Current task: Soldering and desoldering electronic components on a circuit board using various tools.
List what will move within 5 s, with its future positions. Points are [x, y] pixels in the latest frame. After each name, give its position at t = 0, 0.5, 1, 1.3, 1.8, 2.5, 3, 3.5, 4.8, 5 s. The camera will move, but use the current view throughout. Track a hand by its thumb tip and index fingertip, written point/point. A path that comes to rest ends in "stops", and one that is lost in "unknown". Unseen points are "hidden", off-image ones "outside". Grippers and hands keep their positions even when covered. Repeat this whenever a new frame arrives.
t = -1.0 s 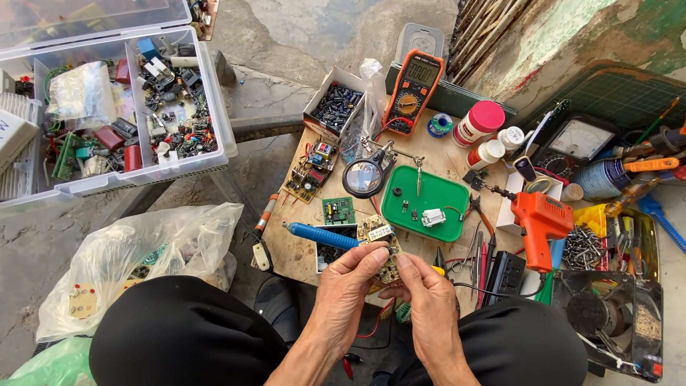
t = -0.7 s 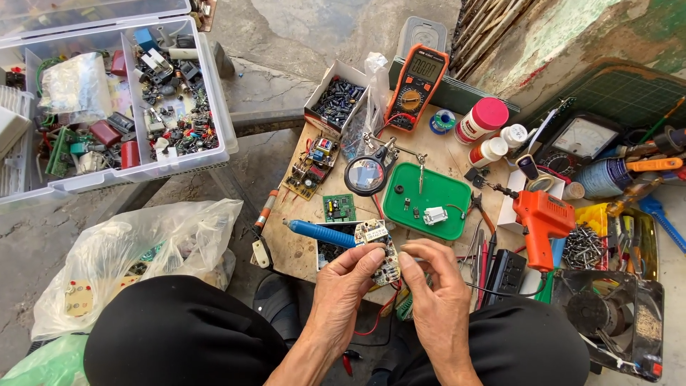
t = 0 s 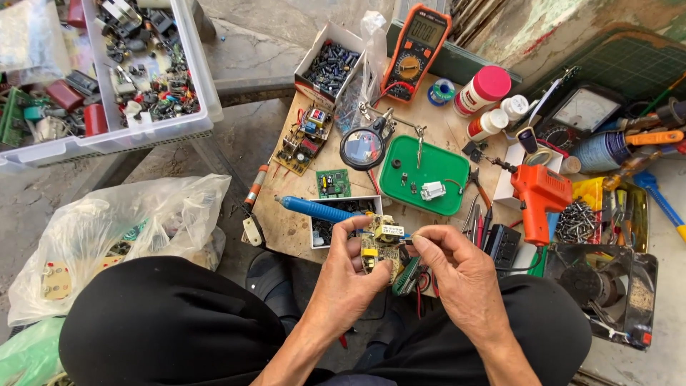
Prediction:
left hand: [386, 268]/[367, 220] [394, 276]/[378, 223] [394, 279]/[378, 223] [394, 279]/[376, 223] [393, 280]/[375, 224] [390, 276]/[378, 224] [393, 274]/[378, 227] [391, 273]/[378, 229] [392, 267]/[380, 227] [393, 266]/[384, 224]
right hand: [419, 246]/[412, 241] [415, 260]/[413, 250] [413, 262]/[411, 252] [414, 263]/[410, 251] [409, 263]/[406, 252] [405, 260]/[403, 248] [408, 262]/[403, 247] [408, 263]/[404, 246] [411, 262]/[401, 238] [416, 259]/[410, 231]

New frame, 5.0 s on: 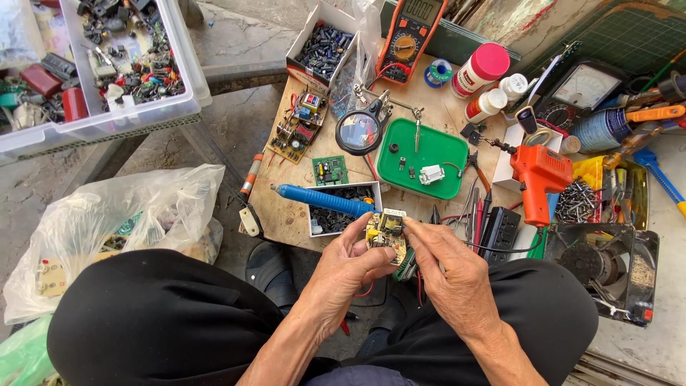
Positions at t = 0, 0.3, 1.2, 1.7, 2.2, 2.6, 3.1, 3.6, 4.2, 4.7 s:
small cream and green circuit board with transformer: [387, 238] [388, 239] [382, 254] [384, 260] [384, 263] [369, 242] [359, 246] [362, 247] [359, 247] [363, 258]
left hand: [390, 255]/[380, 213] [385, 252]/[378, 222] [384, 287]/[383, 234] [379, 279]/[386, 240] [373, 271]/[386, 242] [378, 260]/[372, 236] [363, 248]/[366, 242] [363, 251]/[365, 243] [360, 250]/[368, 247] [372, 275]/[364, 238]
right hand: [413, 247]/[407, 219] [417, 217]/[396, 209] [398, 222]/[380, 224] [397, 224]/[375, 224] [397, 227]/[377, 222] [399, 226]/[372, 229] [390, 247]/[374, 232] [391, 246]/[378, 234] [390, 248]/[378, 237] [387, 254]/[375, 231]

